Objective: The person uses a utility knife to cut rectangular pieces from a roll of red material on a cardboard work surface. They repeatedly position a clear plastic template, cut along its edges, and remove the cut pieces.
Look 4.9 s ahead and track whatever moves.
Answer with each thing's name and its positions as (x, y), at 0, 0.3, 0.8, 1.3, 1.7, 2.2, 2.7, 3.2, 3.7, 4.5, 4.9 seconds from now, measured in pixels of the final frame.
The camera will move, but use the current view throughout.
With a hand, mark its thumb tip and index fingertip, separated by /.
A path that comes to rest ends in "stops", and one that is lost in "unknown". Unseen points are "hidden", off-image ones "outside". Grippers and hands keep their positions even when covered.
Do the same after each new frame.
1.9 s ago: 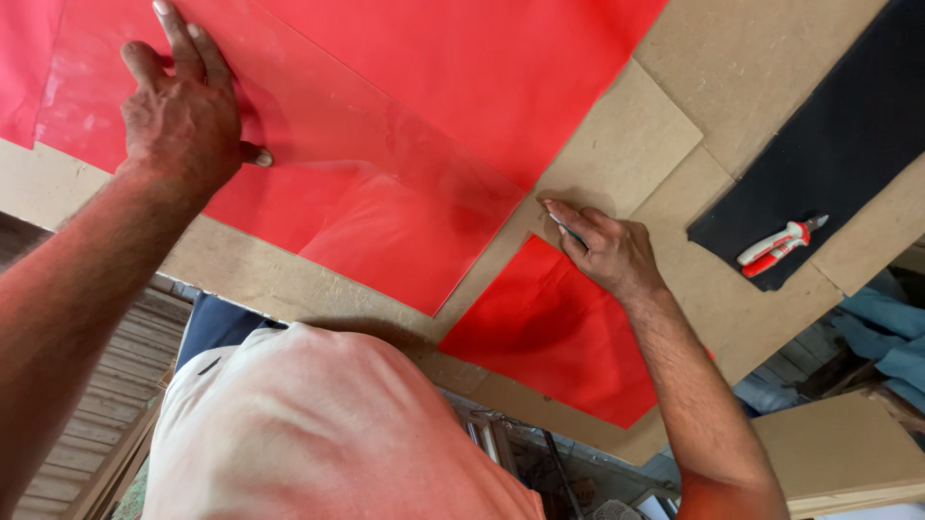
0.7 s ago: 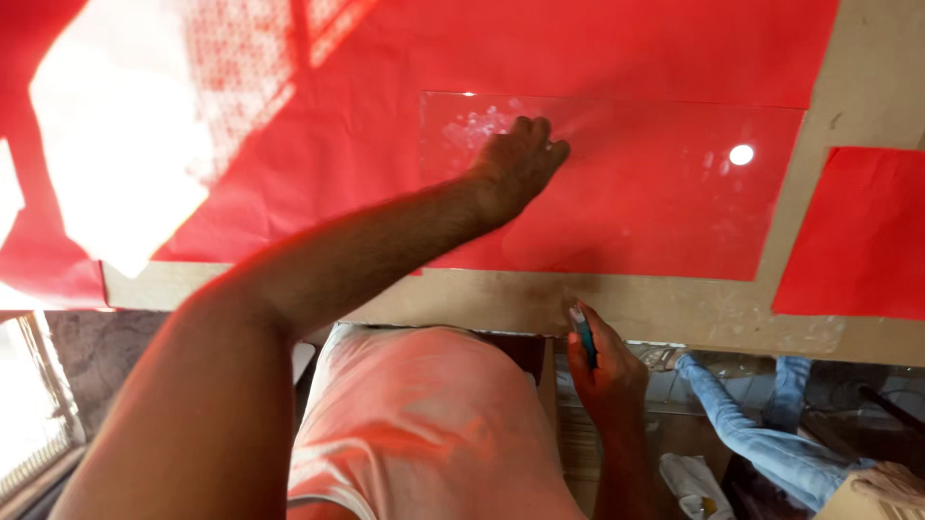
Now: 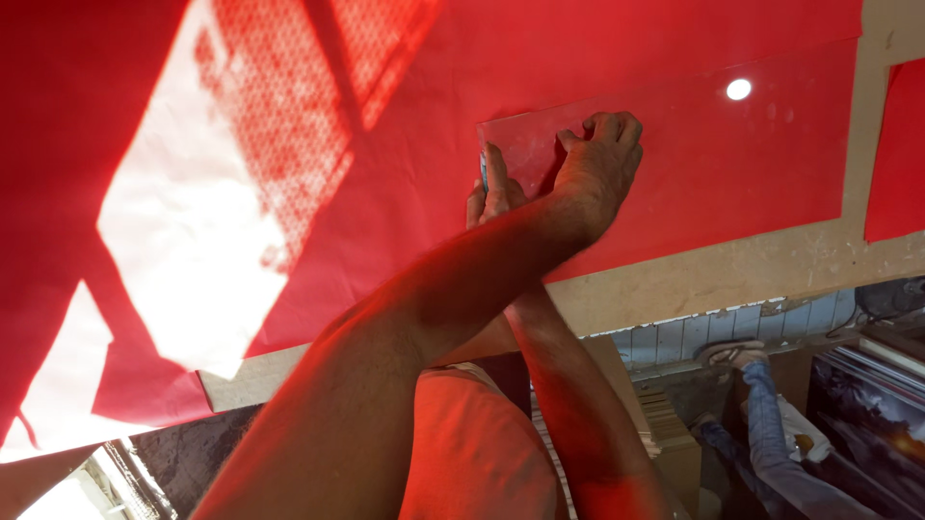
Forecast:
utility knife: (484, 170) (477, 164) (479, 164) (501, 252) (518, 318) (616, 381) (773, 315) (604, 254) stops
clear plastic template: (668, 162) (666, 159) (667, 160) (665, 171) (663, 176) (614, 180) (683, 173) (694, 162) (636, 172) (615, 180) (599, 163)
left hand: (559, 175)/(600, 152) (552, 195)/(599, 162) (559, 183)/(599, 159) (564, 187)/(611, 140) (574, 192)/(609, 142) (560, 197)/(605, 142) (697, 245)/(754, 192) (566, 269)/(544, 227) (544, 285)/(511, 246) (523, 283)/(503, 237) (539, 285)/(510, 243)
right hand: (474, 175)/(488, 139) (471, 164)/(485, 130) (468, 162)/(482, 127) (472, 259)/(491, 245) (511, 346)/(521, 313) (601, 367)/(615, 344) (748, 310)/(771, 297) (801, 242)/(767, 223) (796, 186)/(843, 174) (886, 176)/(859, 158) (899, 149)/(856, 162)

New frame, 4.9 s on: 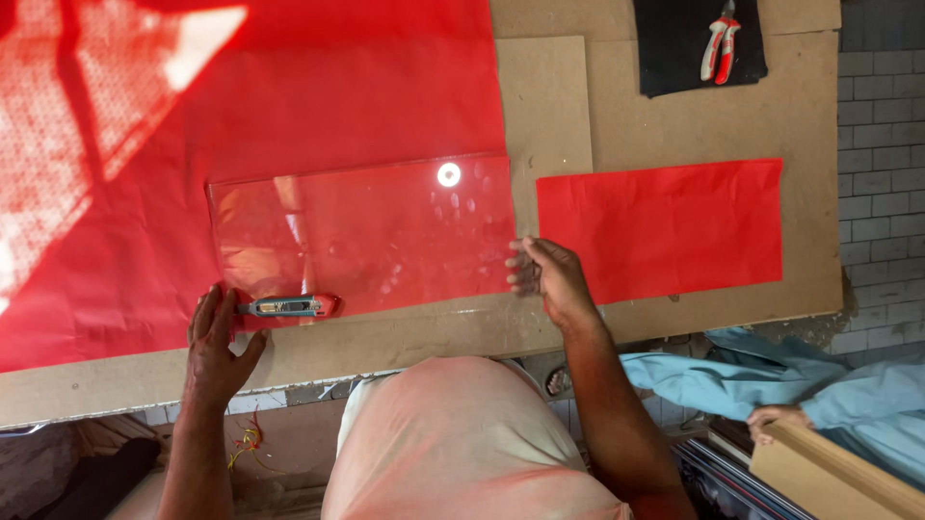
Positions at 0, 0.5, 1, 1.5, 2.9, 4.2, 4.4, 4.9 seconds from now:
utility knife: (289, 306) (289, 306) (289, 306) (289, 306) hidden (300, 287) stops
clear plastic template: (364, 238) (350, 237) (343, 236) (365, 240) (365, 240) (365, 240) (381, 236) (386, 242)
cut red rectangle: (364, 238) (354, 235) (358, 241) (660, 233) (620, 237) (699, 217) stops
left hand: (262, 335)/(229, 293) (259, 334)/(219, 291) (250, 327)/(213, 291) (387, 301)/(364, 266) (566, 267)/(526, 260) (295, 267)/(255, 255) (280, 276)/(228, 250) (305, 298)/(230, 254)
right hand: (531, 243)/(517, 252) (497, 259)/(512, 250) (505, 254)/(513, 264) (833, 283)/(850, 299) (790, 223)/(785, 226) (549, 279)/(561, 263) (469, 280)/(500, 250) (492, 231)/(502, 242)

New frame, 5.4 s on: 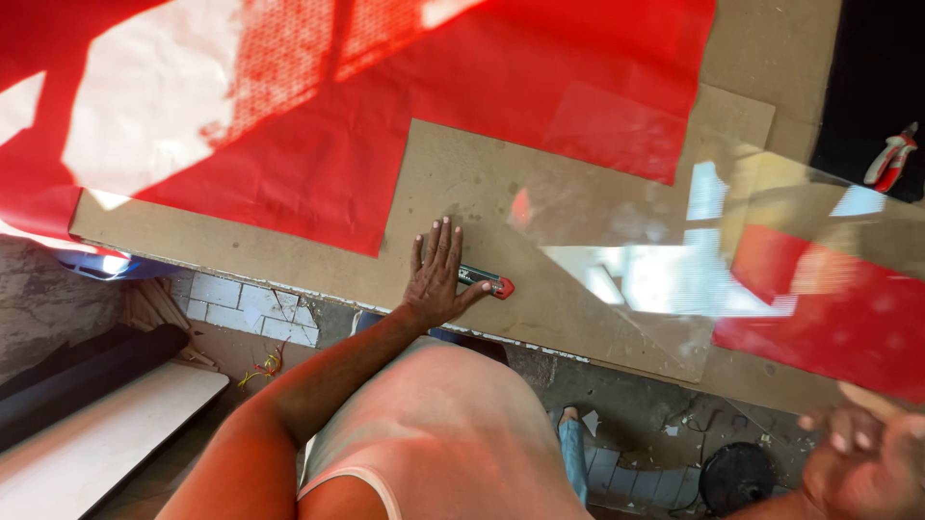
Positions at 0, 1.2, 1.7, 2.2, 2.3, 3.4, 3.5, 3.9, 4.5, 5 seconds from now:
clear plastic template: (723, 267) (238, 155) (245, 158) (245, 159) (246, 158) (271, 164) (271, 164) (271, 164) (267, 163) (245, 158)
left hand: (489, 290)/(456, 227) (103, 171)/(60, 119) (89, 206)/(75, 169) (87, 206)/(77, 172) (87, 205)/(77, 172) (79, 200)/(69, 167) (76, 198)/(68, 167) (78, 198)/(73, 174) (76, 200)/(70, 176) (76, 204)/(69, 182)
right hand: (905, 407)/(857, 414) (368, 222)/(387, 227) (363, 257)/(378, 240) (364, 257)/(381, 240) (365, 256)/(382, 240) (370, 263)/(376, 255) stops

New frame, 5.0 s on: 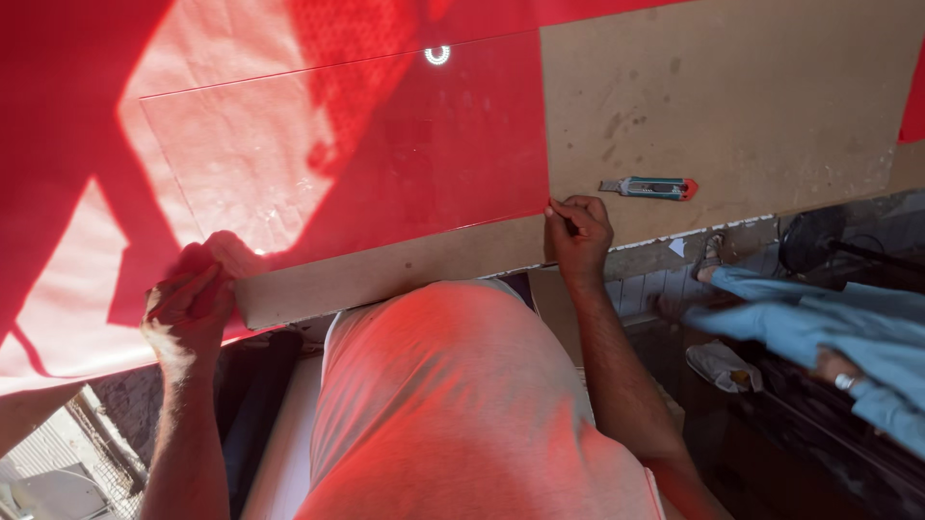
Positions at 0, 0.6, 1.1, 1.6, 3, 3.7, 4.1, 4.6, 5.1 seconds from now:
utility knife: (652, 188) (652, 188) (652, 188) (635, 184) (354, 52) (464, 46) (592, 34) outside (179, 65)
clear plastic template: (361, 156) (357, 153) (358, 154) (353, 153) (330, 172) (337, 167) (359, 154) (340, 162) (323, 170)
left hand: (229, 288)/(212, 271) (230, 284)/(209, 265) (230, 286)/(210, 267) (247, 252)/(191, 235) (370, 156)/(307, 106) (412, 169)/(303, 112) (414, 167)/(301, 111) (394, 158)/(299, 109) (358, 156)/(294, 107)
right hand: (548, 209)/(553, 202) (547, 206)/(553, 195) (546, 206)/(553, 193) (636, 193)/(644, 164) (326, 49)/(281, 44) (448, 39)/(405, 29) (584, 20)/(543, 7) outside (150, 78)/(130, 65)

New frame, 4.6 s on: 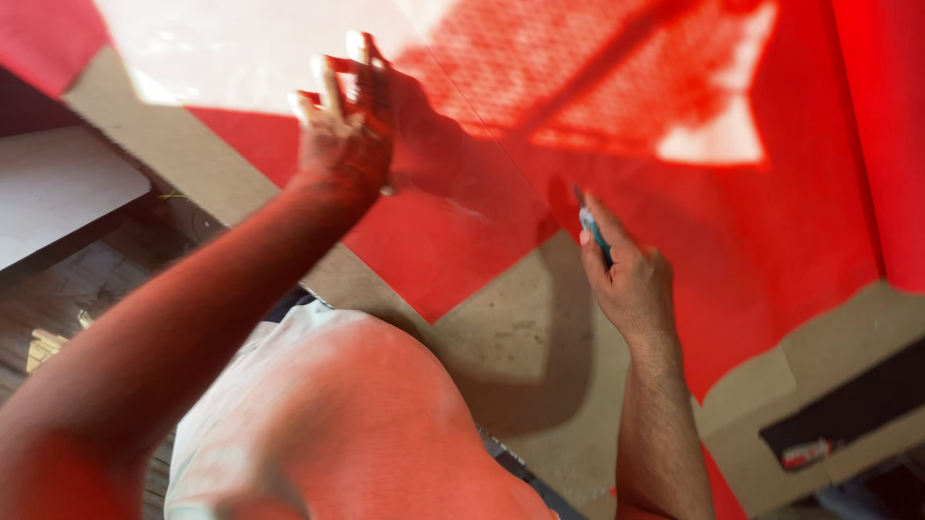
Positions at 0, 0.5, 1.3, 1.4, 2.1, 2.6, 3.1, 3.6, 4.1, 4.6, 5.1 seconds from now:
utility knife: (594, 233) outside outside outside (529, 255) (421, 389) outside outside outside outside outside
clear plastic template: (347, 123) (326, 113) (327, 124) (325, 124) (327, 111) (365, 125) (361, 143) (358, 136) (362, 136) (360, 146) (357, 158)
left hand: (386, 173)/(371, 56) (365, 144)/(370, 54) (368, 144)/(372, 55) (367, 145)/(373, 55) (382, 177)/(373, 51) (346, 151)/(380, 53) (259, 23)/(331, 22) (260, 45)/(343, 26) (266, 46)/(346, 33) (276, 49)/(354, 51) (275, 32)/(358, 46)
right hand: (582, 238)/(586, 198) outside outside outside (531, 238)/(553, 200) (428, 370)/(460, 358) (102, 110)/(160, 91) outside outside outside (18, 74)/(86, 64)

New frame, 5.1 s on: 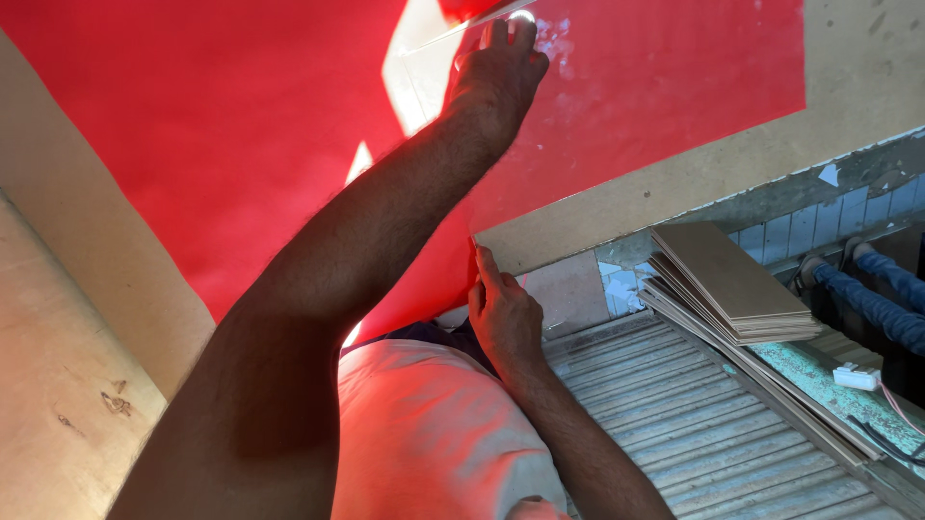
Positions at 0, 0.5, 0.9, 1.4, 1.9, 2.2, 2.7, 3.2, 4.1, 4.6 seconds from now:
utility knife: (477, 264) (577, 288) outside outside outside outside (918, 87) (818, 119) (885, 89) outside
clear plastic template: (614, 90) (610, 80) (611, 84) (631, 77) (603, 78) (604, 82) (616, 74) (607, 76) (605, 76) (615, 82)
left hand: (491, 117)/(526, 48) (491, 96)/(525, 34) (500, 186)/(450, 144) (514, 178)/(469, 139) (504, 174)/(463, 143) (511, 171)/(472, 138) (653, 129)/(627, 88) (740, 100)/(737, 50) (745, 101)/(738, 51) (480, 163)/(439, 154)
right hand: (477, 283)/(483, 243) (544, 267)/(561, 233) (837, 100)/(889, 67) (824, 22)/(826, 30) (862, 37)/(877, 10) (870, 49)/outside (856, 119)/(854, 111) (825, 130)/(818, 109) outside (781, 96)/(839, 22)

